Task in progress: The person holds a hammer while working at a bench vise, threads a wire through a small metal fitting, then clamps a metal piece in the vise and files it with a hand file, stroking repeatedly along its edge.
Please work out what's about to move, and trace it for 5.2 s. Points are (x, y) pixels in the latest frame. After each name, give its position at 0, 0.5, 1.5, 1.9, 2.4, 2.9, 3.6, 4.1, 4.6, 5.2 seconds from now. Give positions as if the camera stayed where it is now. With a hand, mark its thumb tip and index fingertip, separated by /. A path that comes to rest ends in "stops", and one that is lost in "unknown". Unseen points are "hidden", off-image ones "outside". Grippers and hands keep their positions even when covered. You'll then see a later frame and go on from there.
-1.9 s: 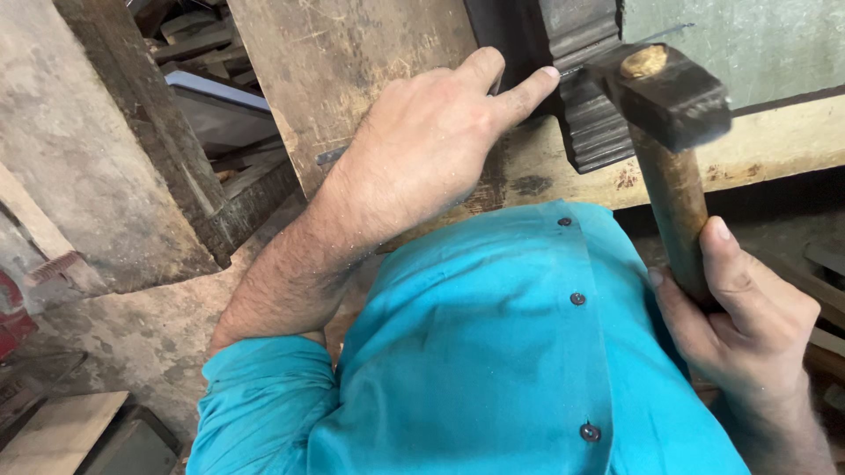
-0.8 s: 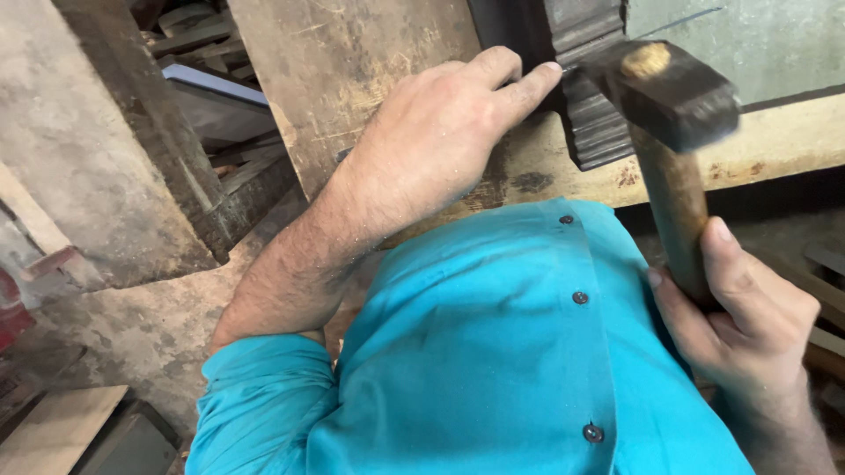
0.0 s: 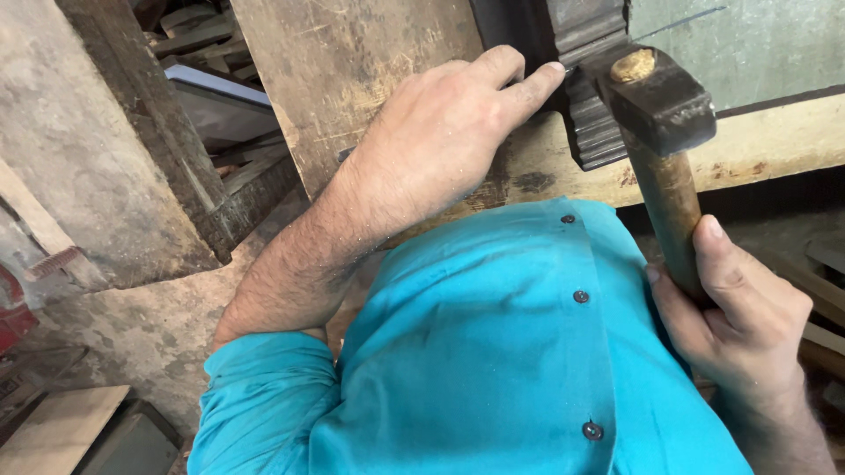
wooden-handled hammer: (659, 161) (675, 166) (682, 163) (681, 174) (657, 164) (676, 176) (689, 161) (690, 158) (674, 165) (680, 178)
small metal hand clamp fitting: (417, 129) (418, 127) (430, 126) (433, 126) (435, 125) (436, 121) (437, 117) (457, 113) stops
thin metal wire: (631, 42) (631, 40) (635, 41) (638, 40) (638, 41) (637, 38) (636, 38) (644, 37) stops
left hand: (494, 116)/(555, 56) (500, 118)/(555, 56) (507, 116)/(554, 62) (508, 117)/(556, 64) (513, 116)/(557, 62) (511, 114)/(557, 60) (504, 114)/(554, 61) (538, 108)/(550, 59) (539, 102)/(550, 69) (533, 100)/(539, 80)
right hand: (658, 268)/(712, 212) (665, 280)/(720, 218) (670, 279)/(725, 215) (668, 283)/(726, 218) (657, 270)/(708, 215) (659, 276)/(716, 218) (665, 275)/(731, 219) (660, 278)/(725, 221) stops

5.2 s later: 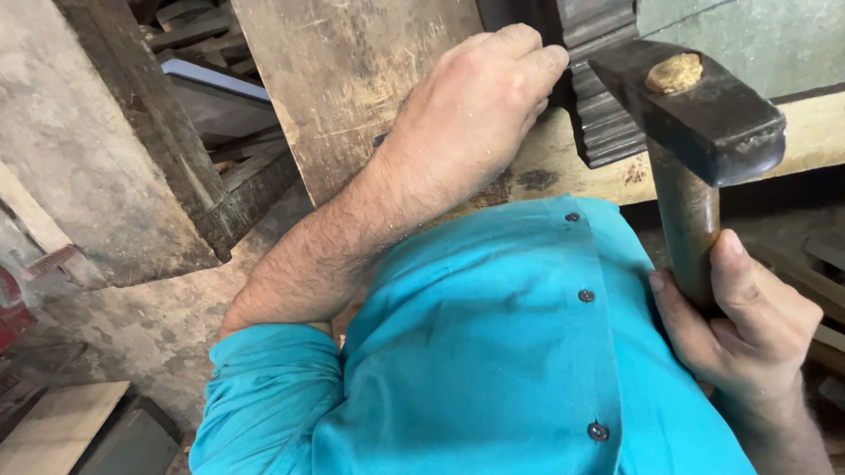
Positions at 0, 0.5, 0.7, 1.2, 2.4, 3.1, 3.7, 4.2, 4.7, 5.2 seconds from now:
wooden-handled hammer: (685, 175) (668, 156) (659, 157) (671, 170) (663, 157) (660, 166) (698, 155) (685, 162) (666, 174) (656, 163)
small metal hand clamp fitting: (462, 110) (463, 108) (461, 108) (462, 107) (480, 102) (479, 101) (486, 98) (489, 105) stops
left hand: (536, 96)/(543, 75) (536, 98)/(543, 74) (532, 93)/(546, 70) (536, 95)/(544, 71) (553, 98)/(534, 69) (552, 96)/(533, 71) (556, 98)/(538, 48) (548, 50)/(544, 81) (551, 45)/(545, 76) (552, 45)/(547, 73)
right hand: (662, 276)/(727, 219) (660, 274)/(717, 213) (658, 271)/(718, 214) (656, 271)/(713, 215) (654, 273)/(711, 214) (650, 269)/(706, 214) (665, 276)/(737, 218) (655, 278)/(723, 221) (643, 272)/(702, 221) (640, 272)/(700, 219)

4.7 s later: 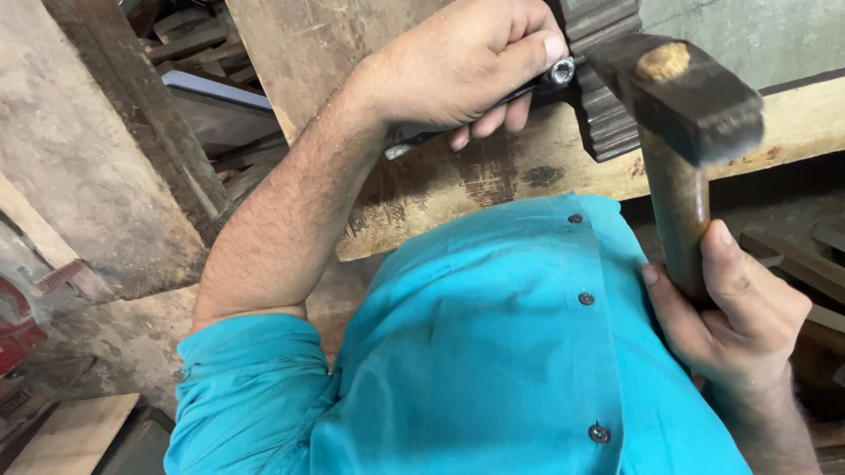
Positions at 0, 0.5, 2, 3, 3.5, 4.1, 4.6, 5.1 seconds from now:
wooden-handled hammer: (675, 166) (664, 156) (687, 155) (678, 156) (689, 169) (681, 165) (710, 154) (685, 149)
small metal hand clamp fitting: (494, 103) (494, 103) (489, 103) (480, 110) (480, 111) (480, 109) (470, 111) (466, 117)
thin metal wire: (668, 17) (670, 18) (587, 56) (632, 34) (658, 21) (657, 21) (641, 31) (597, 49)
left hand: (553, 41)/(548, 73) (555, 41)/(550, 70) (549, 38)/(537, 80) (570, 85)/(556, 75) (569, 92)/(552, 78) (566, 88)/(554, 75) (556, 91)/(549, 61) (559, 93)/(561, 61)
right hand: (654, 266)/(715, 213) (651, 266)/(713, 211) (655, 265)/(723, 212) (661, 267)/(718, 213) (660, 268)/(721, 212) (658, 262)/(715, 211) (669, 270)/(745, 212) (665, 265)/(726, 205)

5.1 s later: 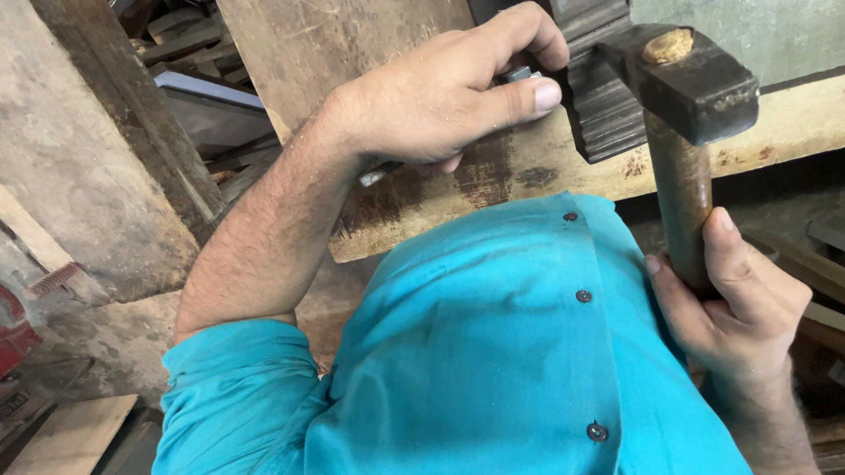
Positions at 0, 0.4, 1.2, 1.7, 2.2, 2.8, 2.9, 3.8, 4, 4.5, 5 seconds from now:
wooden-handled hammer: (679, 149) (673, 154) (676, 164) (683, 156) (703, 159) (684, 151) (696, 166) (684, 162) (673, 155) (697, 154) (688, 157)
small metal hand clamp fitting: (461, 119) (460, 120) (460, 120) (454, 119) (448, 127) (449, 133) (449, 134) (446, 132) (445, 133) (441, 134) (432, 141)
thin metal wire: (590, 50) (588, 52) (638, 27) (636, 27) (631, 33) (632, 32) (631, 32) (631, 29) (631, 32) (624, 35) (609, 43)
left hand: (553, 94)/(554, 62) (558, 91)/(561, 56) (555, 95)/(558, 63) (545, 94)/(549, 63) (538, 104)/(540, 68) (546, 111)/(541, 67) (544, 110)/(538, 66) (543, 108)/(536, 68) (544, 107)/(537, 66) (540, 107)/(533, 66) (528, 115)/(522, 75)
right hand: (660, 265)/(720, 205) (659, 264)/(716, 208) (660, 264)/(710, 211) (661, 263)/(719, 208) (668, 266)/(731, 208) (667, 266)/(726, 208) (668, 265)/(733, 209) (667, 265)/(727, 211) (665, 264)/(725, 209) (672, 264)/(737, 204) (667, 260)/(730, 205)

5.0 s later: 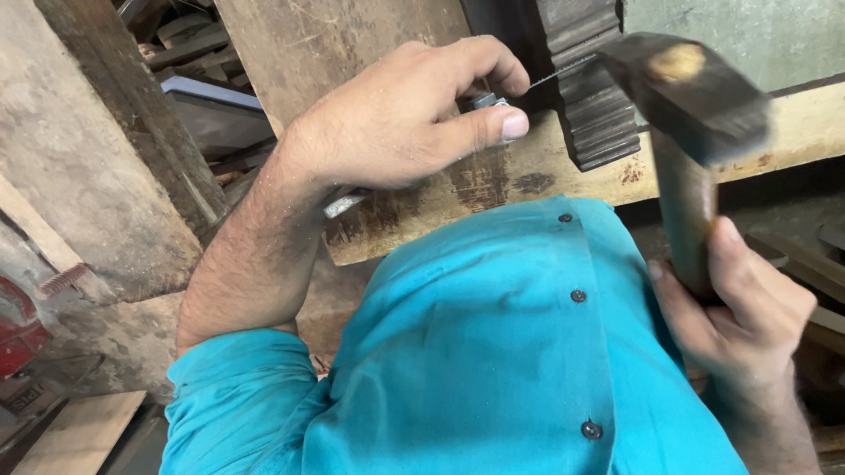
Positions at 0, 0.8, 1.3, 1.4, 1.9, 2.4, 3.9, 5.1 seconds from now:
small metal hand clamp fitting: (428, 148) (429, 152) (427, 153) (427, 152) (422, 153) (414, 161) (415, 163) (404, 174)
thin metal wire: (601, 53) (598, 53) (596, 53) (595, 52) (594, 52) (586, 57) (587, 57) (574, 62)
left hand: (520, 123)/(517, 83) (523, 127)/(514, 83) (523, 129)/(514, 81) (518, 128)/(509, 85) (514, 129)/(505, 85) (502, 137)/(494, 93) (507, 139)/(496, 90) (497, 149)/(488, 99)

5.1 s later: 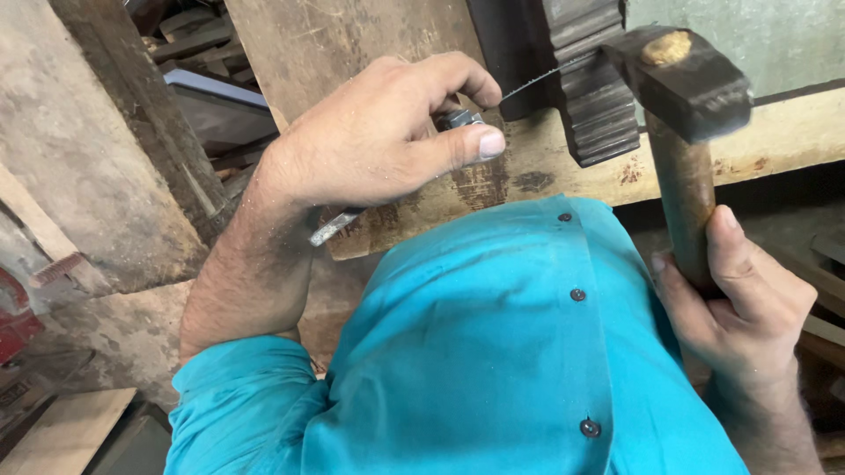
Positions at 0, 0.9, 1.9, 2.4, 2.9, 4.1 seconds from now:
wooden-handled hammer: (680, 149) outside (805, 73) stops
small metal hand clamp fitting: (405, 168) (464, 112) (578, 190) (576, 192) (571, 195) (620, 254)
thin metal wire: (576, 59) outside (802, 120) (799, 108) (797, 99) outside
left hand: (499, 144)/(490, 95) (485, 147)/(475, 57) (594, 242)/(609, 135) (595, 242)/(607, 121) (588, 249)/(614, 131) (715, 225)/(653, 243)
right hand: (668, 265)/(726, 204) (732, 87)/outside (765, 135)/(769, 143) (629, 159)/(637, 155) (775, 121)/(757, 85) outside

